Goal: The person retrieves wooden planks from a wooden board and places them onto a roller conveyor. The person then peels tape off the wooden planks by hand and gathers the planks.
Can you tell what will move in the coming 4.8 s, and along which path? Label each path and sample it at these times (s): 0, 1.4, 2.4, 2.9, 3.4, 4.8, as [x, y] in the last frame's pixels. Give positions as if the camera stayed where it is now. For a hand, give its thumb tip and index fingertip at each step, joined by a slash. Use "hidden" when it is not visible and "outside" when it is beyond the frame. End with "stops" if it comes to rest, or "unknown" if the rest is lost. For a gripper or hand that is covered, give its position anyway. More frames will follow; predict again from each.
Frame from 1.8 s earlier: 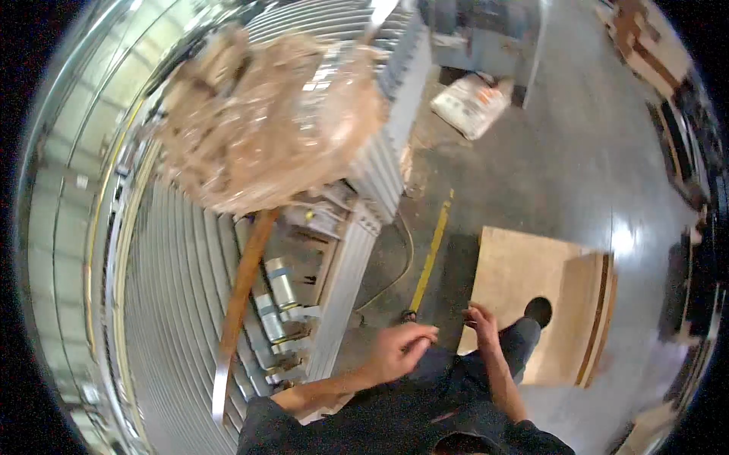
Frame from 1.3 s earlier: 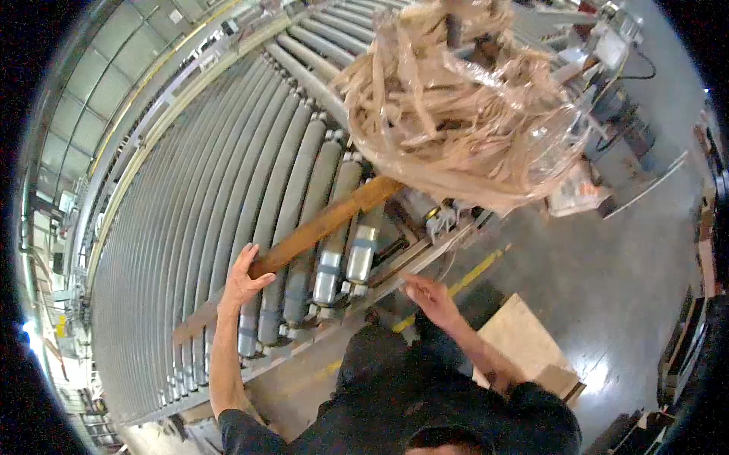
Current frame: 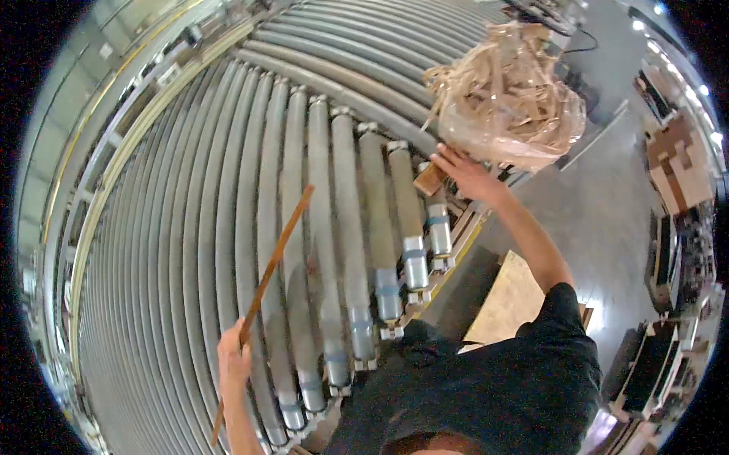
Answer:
bundle of brown wooden planks: [261, 291] [315, 296] [264, 361] [287, 330] [313, 310] [273, 285]
left hand: [248, 340]/[243, 319] [294, 338]/[290, 318] [233, 418]/[215, 410] [254, 396]/[238, 383] [265, 385]/[251, 380] [251, 354]/[239, 348]
right hand: [456, 177]/[432, 157] [337, 339]/[322, 334] [393, 186]/[395, 175] [382, 193]/[381, 185] [388, 189]/[386, 186] [408, 226]/[391, 222]

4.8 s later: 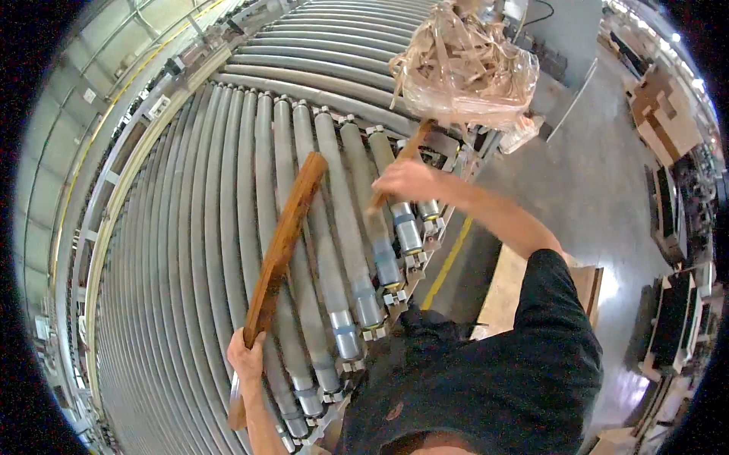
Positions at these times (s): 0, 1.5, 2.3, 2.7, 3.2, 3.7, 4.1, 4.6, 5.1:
bundle of brown wooden planks: [276, 264] [325, 258] [327, 262] [337, 246] [323, 271] [330, 254] [320, 257] [282, 259] [278, 261]
brown wooden plank: hidden hidden hidden hidden hidden hidden hidden [406, 152] [379, 200]
left hand: [261, 336]/[249, 332] [290, 338]/[282, 317] [277, 355]/[249, 332] [295, 323]/[271, 294] [265, 358]/[231, 335] [288, 355]/[268, 338] [278, 355]/[258, 341] [260, 350]/[240, 338] [255, 348]/[238, 335]
right hand: [391, 192]/[375, 190] [389, 174]/[401, 149] [387, 156]/[377, 150] [389, 158]/[381, 151] [388, 150]/[379, 150] [390, 151]/[382, 151] [395, 156]/[390, 148] [431, 145]/[406, 131] [360, 248]/[346, 247]

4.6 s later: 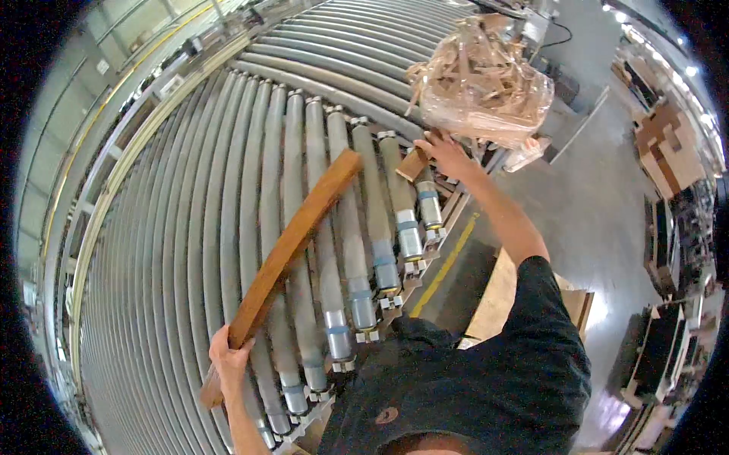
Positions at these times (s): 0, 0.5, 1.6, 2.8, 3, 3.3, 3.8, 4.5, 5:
bundle of brown wooden planks: [282, 253] [279, 255] [281, 255] [305, 227] [303, 240] [322, 253] [284, 260] [270, 278] [337, 305]
brown wooden plank: [416, 160] [387, 204] hidden hidden hidden hidden hidden hidden hidden
brown wooden plank: hidden hidden hidden hidden hidden [288, 251] [213, 237] [212, 252] [212, 252]
left hand: [251, 343]/[232, 328] [246, 340]/[230, 325] [253, 340]/[239, 315] [256, 344]/[238, 318] [256, 351]/[233, 315] [259, 356]/[248, 331] [179, 328]/[176, 322] [218, 393]/[180, 368] [235, 388]/[223, 378]
right hand: [441, 156]/[418, 139] [363, 250]/[349, 247] [351, 188]/[348, 176] [368, 155]/[362, 153] [373, 159]/[368, 152] [395, 160]/[390, 152] [354, 173]/[350, 134] [344, 148]/[342, 157] [452, 200]/[440, 211]

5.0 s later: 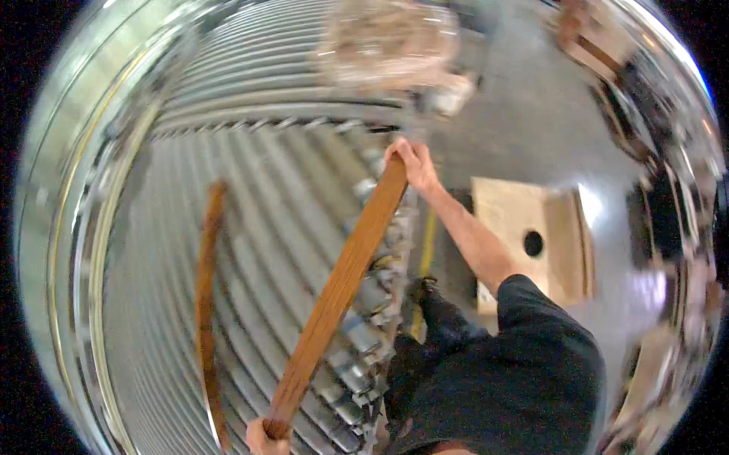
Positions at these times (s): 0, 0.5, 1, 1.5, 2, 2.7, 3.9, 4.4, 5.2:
bundle of brown wooden planks: [339, 290] [534, 265] [590, 256] [609, 208] [596, 218] [583, 226] [585, 199] [583, 201] [577, 215]
left hand: [287, 424]/[270, 419] [440, 275]/[444, 252] [563, 194]/[566, 186] [599, 148]/[593, 152] [589, 168]/[584, 169] [579, 186]/[574, 186] [583, 185]/[575, 186] [569, 181]/[569, 187] [564, 200]/[564, 205]
right hand: [402, 142]/[396, 160] [600, 259]/[589, 262] [605, 318]/[599, 307] [615, 258]/[609, 260] [602, 253]/[595, 254] [589, 261]/[582, 263] [585, 185]/[577, 192] [582, 185]/[575, 191] [580, 205]/[574, 210]

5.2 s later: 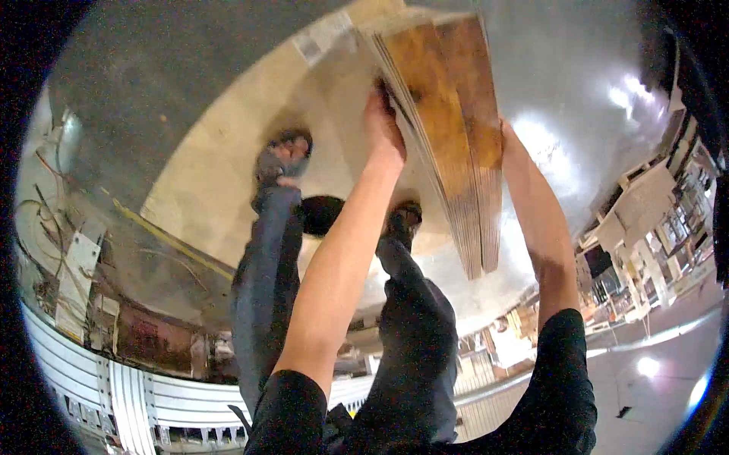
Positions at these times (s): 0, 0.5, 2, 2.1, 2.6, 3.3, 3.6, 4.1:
bundle of brown wooden planks: [444, 148] [464, 202] [440, 180] [419, 183] [386, 190] [534, 293] [525, 290] [520, 285]
left hand: [380, 85]/[393, 77] [434, 189]/[452, 181] outside/[304, 8] outside outside [474, 33]/[443, 1] [496, 245]/[488, 229] [497, 242]/[489, 234]
right hand: [470, 82]/[444, 92] [484, 179]/[467, 179] [536, 259]/[523, 247] [513, 272]/[500, 262] unknown

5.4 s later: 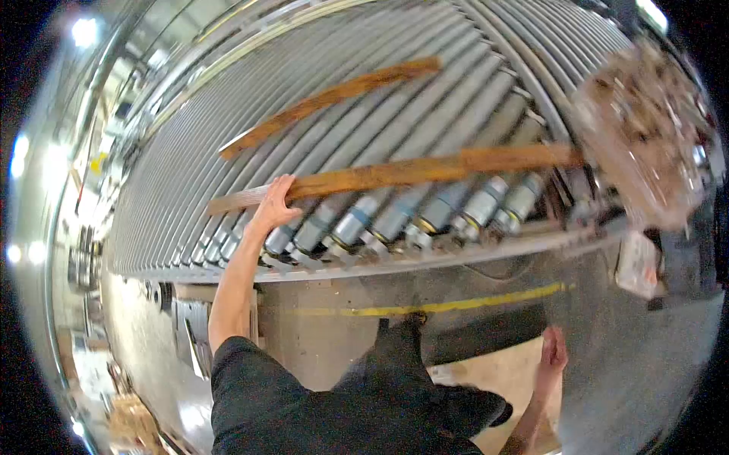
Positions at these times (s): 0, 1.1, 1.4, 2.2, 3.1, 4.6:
brown wooden plank: [325, 98] [325, 98] [325, 98] [325, 98] [325, 98] [380, 96]
brown wooden plank: [342, 181] [286, 175] [315, 142] [364, 146] [357, 158] [388, 123]
brown wooden plank: [524, 157] [524, 157] [428, 200] [378, 165] [359, 170] [390, 133]
left hand: [296, 212]/[291, 179] [214, 229]/[214, 226] [241, 178]/[245, 170] [241, 186]/[251, 178] [239, 196]/[246, 182] [311, 112]/[310, 114]
right hand: [544, 344]/[550, 335] [389, 93]/[390, 83] [417, 177]/[416, 146] [315, 166]/[327, 160] [463, 151]/[475, 144] [433, 67]/[435, 57]

